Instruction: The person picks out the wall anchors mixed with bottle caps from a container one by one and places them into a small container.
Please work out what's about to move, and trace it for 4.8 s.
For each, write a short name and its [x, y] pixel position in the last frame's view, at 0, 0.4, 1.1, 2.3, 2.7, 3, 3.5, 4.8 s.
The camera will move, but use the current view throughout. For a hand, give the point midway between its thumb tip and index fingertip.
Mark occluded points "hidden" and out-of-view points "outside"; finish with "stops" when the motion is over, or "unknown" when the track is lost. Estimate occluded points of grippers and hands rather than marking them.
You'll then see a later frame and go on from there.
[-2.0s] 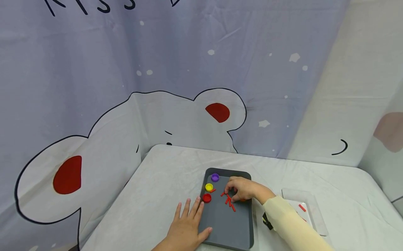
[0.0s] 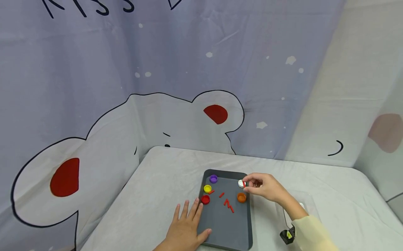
red wall anchor: [244, 184] [255, 187] [276, 191] [285, 207] stops
right hand: [241, 186] [252, 188] [272, 192] [291, 195] [276, 193] [262, 191] [242, 189] [220, 193]

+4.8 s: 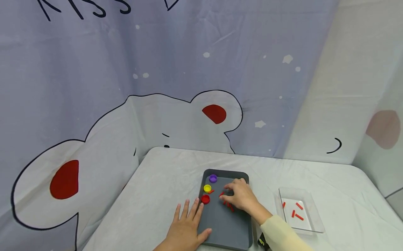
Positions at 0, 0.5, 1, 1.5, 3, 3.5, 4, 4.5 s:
red wall anchor: [222, 195] [221, 194] [221, 193] [221, 193] [236, 188] [252, 189] [267, 193] [284, 196]
right hand: [220, 192] [219, 194] [218, 194] [219, 194] [233, 189] [248, 191] [263, 194] [280, 196]

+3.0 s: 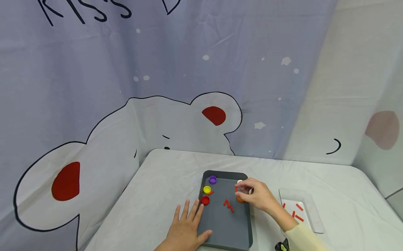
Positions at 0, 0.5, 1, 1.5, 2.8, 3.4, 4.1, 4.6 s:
red wall anchor: [236, 189] [252, 190] [266, 194] [283, 197] [288, 209] stops
right hand: [233, 190] [248, 191] [263, 195] [279, 197] [292, 195] [270, 197] [245, 203] [237, 204]

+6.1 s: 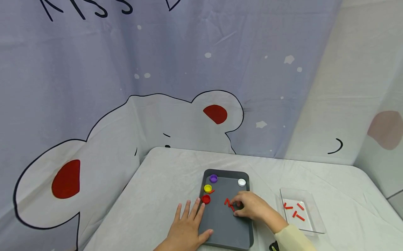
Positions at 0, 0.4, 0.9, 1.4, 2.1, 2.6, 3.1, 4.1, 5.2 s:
red wall anchor: [233, 208] [233, 207] [234, 207] [234, 207] [234, 208] [236, 205] [238, 199] [266, 195] [295, 195]
right hand: [230, 208] [230, 209] [231, 207] [231, 208] [233, 209] [234, 206] [237, 201] [263, 196] [291, 196]

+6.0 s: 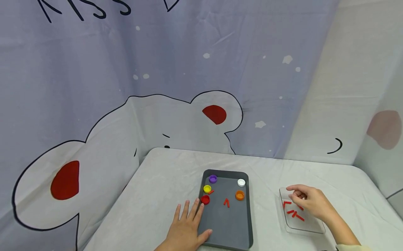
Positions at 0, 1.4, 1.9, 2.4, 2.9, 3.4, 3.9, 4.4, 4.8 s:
right hand: [284, 192] [240, 195] [232, 198] [227, 203] [225, 204] [225, 203] [225, 203] [227, 202] [228, 201]

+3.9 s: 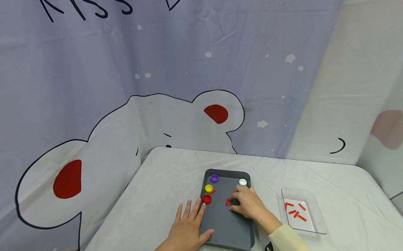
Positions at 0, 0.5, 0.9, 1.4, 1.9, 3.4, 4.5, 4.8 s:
red wall anchor: [230, 203] [230, 202] [233, 200] [242, 197] [253, 196] [298, 196] [297, 205] [297, 205]
right hand: [227, 203] [229, 202] [230, 200] [240, 198] [250, 196] [295, 197] [296, 191] [283, 190]

